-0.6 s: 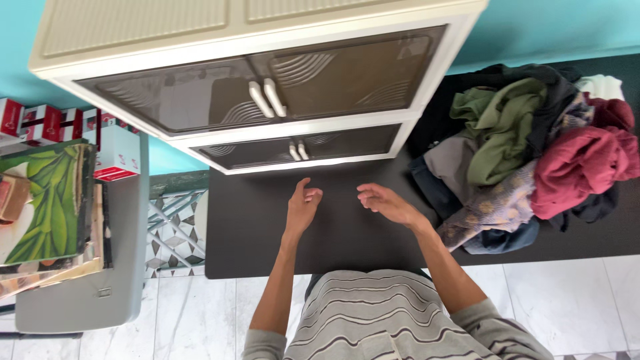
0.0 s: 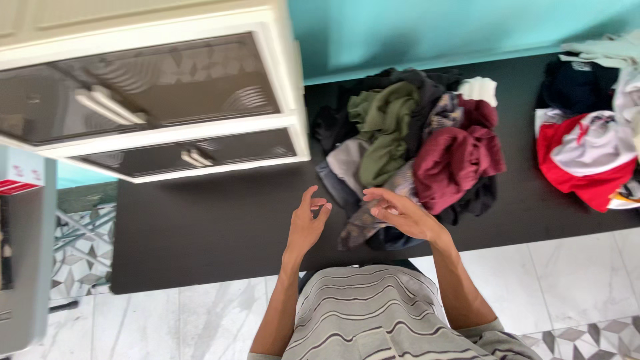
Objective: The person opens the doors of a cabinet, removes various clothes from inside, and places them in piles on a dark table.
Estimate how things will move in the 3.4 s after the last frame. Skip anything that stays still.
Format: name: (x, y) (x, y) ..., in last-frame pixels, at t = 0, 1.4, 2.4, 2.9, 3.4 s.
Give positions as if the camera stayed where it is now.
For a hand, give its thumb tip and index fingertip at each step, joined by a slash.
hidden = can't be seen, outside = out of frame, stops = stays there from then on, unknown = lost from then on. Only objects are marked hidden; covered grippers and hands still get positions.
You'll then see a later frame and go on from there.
bundle of maroon, green and dark clothes: (412, 155) (423, 140) (581, 75) (597, 55) (615, 47)
left hand: (328, 207)/(315, 188) (363, 131)/(332, 121) (478, 94)/(472, 76) (523, 67)/(526, 43) (564, 123)/(534, 94)
right hand: (376, 213)/(366, 194) (473, 139)/(496, 118) (633, 104)/(606, 95) outside outside

